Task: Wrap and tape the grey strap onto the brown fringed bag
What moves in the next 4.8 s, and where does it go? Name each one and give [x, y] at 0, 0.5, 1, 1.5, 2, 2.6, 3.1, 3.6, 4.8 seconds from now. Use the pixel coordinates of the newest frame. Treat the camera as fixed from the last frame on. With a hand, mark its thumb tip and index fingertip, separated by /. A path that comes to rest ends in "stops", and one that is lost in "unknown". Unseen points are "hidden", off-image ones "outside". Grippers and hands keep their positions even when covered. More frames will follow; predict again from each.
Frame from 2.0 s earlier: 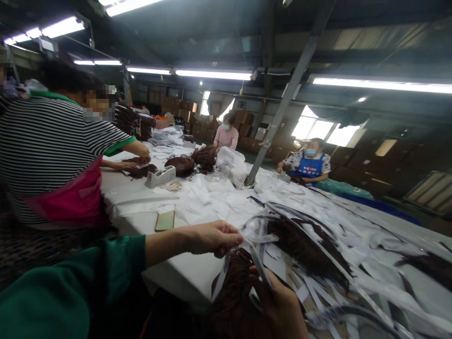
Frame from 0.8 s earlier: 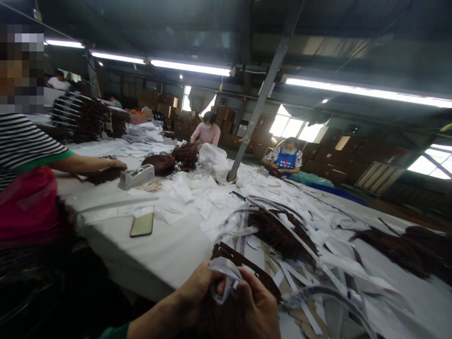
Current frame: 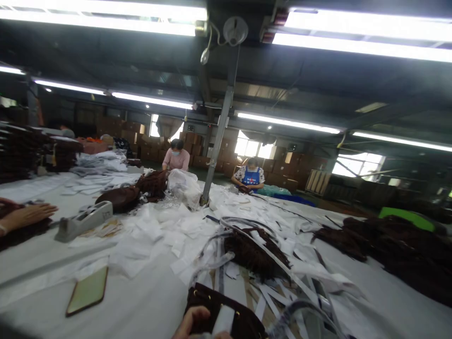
grey strap: outside outside outside outside [202, 319] [203, 320] [200, 335] [212, 326] [214, 291]

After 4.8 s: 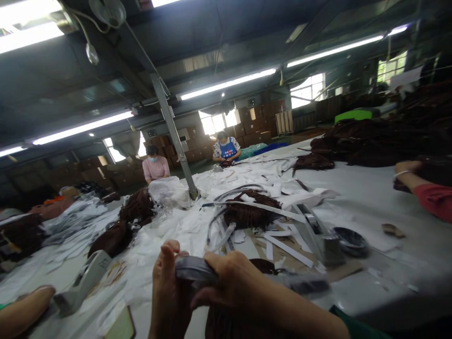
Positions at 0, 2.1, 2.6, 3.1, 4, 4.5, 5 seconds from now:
grey strap: [196, 273] hidden hidden [198, 295] [217, 233] [227, 234] [238, 239]

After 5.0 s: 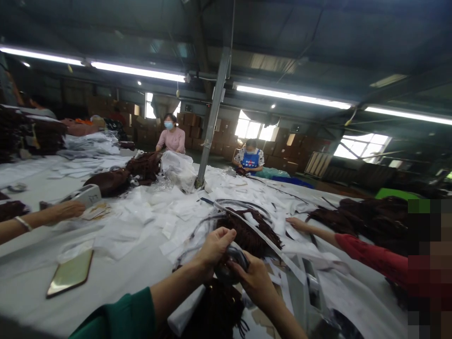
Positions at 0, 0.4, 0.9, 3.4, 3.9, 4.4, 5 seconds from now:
grey strap: [232, 262] [236, 273] [237, 274] [203, 268] [204, 268] [202, 262] [200, 263]
small cardboard strip: hidden hidden hidden hidden [265, 290] [256, 268] [255, 266]
left hand: [236, 229]/[232, 239] [251, 263]/[244, 265] [247, 259]/[236, 277] [203, 261]/[198, 272] [201, 258]/[198, 267] [197, 254]/[196, 265] [195, 254]/[196, 264]
right hand: [231, 260]/[233, 263] [237, 277]/[231, 274] [235, 271]/[237, 269] [266, 289]/[265, 297] [267, 285]/[265, 290] [263, 275]/[263, 273] [255, 273]/[253, 280]

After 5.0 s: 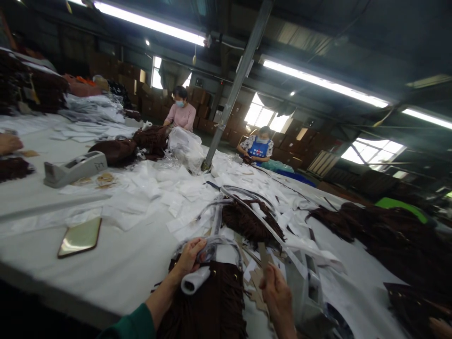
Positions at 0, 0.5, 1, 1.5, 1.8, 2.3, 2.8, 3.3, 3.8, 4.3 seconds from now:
grey strap: [210, 248] [210, 247] [213, 247] [215, 250] [216, 250] [215, 251] [218, 261] [213, 266] [214, 268] [211, 269]
small cardboard strip: [264, 258] [215, 260] [208, 242] [208, 243] [208, 241] [219, 266] [227, 261] [221, 262] [222, 266] [219, 268]
left hand: [206, 238]/[206, 248] [206, 239]/[206, 247] [208, 244]/[204, 234] [212, 250]/[213, 249] [212, 249]/[214, 251] [213, 249]/[214, 255] [218, 263]/[215, 266] [222, 275]/[224, 276] [221, 279]/[217, 284] [222, 274]/[215, 281]
right hand: [265, 265]/[259, 270] [218, 256]/[215, 268] [208, 256]/[209, 251] [211, 252]/[212, 261] [214, 253]/[213, 260] [218, 259]/[223, 257] [227, 261]/[225, 263] [220, 258]/[216, 259] [222, 263]/[225, 272] [226, 279]/[219, 268]

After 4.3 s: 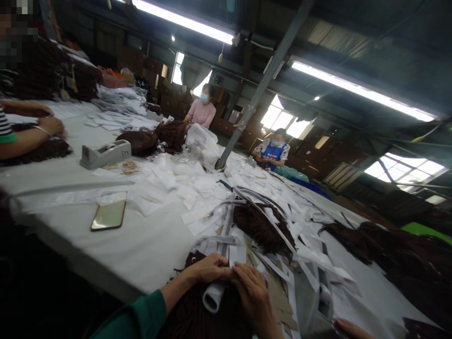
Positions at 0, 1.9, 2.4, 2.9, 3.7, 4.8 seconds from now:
grey strap: [225, 266] [226, 268] [221, 259] [223, 257] [221, 257] [221, 262]
small cardboard strip: [232, 266] [234, 273] [228, 264] [227, 259] [223, 255] [225, 260]
right hand: [239, 279]/[233, 267] [239, 268]/[226, 253] [237, 271]/[230, 270] [232, 270]/[226, 259] [231, 259]/[225, 253] [353, 335]/[345, 338]

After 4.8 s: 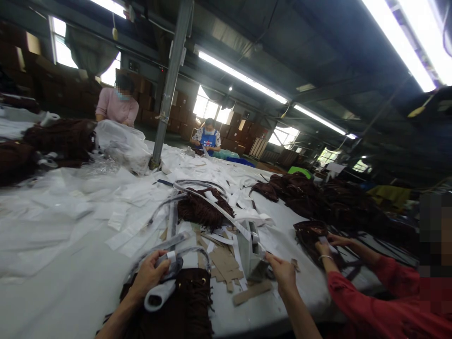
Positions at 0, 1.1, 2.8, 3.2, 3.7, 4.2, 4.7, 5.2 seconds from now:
grey strap: [167, 263] [172, 259] [168, 251] [168, 255] [173, 254] [177, 250] [175, 245] [181, 254]
left hand: [170, 258]/[170, 256] [170, 258]/[169, 255] [166, 244]/[165, 252] [168, 250]/[165, 254] [170, 253]/[169, 250] [173, 251]/[171, 241] [163, 241]/[157, 239] [164, 258]/[169, 247]
right hand: [268, 252]/[266, 256] [179, 260]/[178, 269] [170, 252]/[173, 269] [172, 258]/[168, 273] [178, 259]/[176, 266] [182, 251]/[182, 274] [192, 246]/[183, 253] [193, 261]/[171, 262]

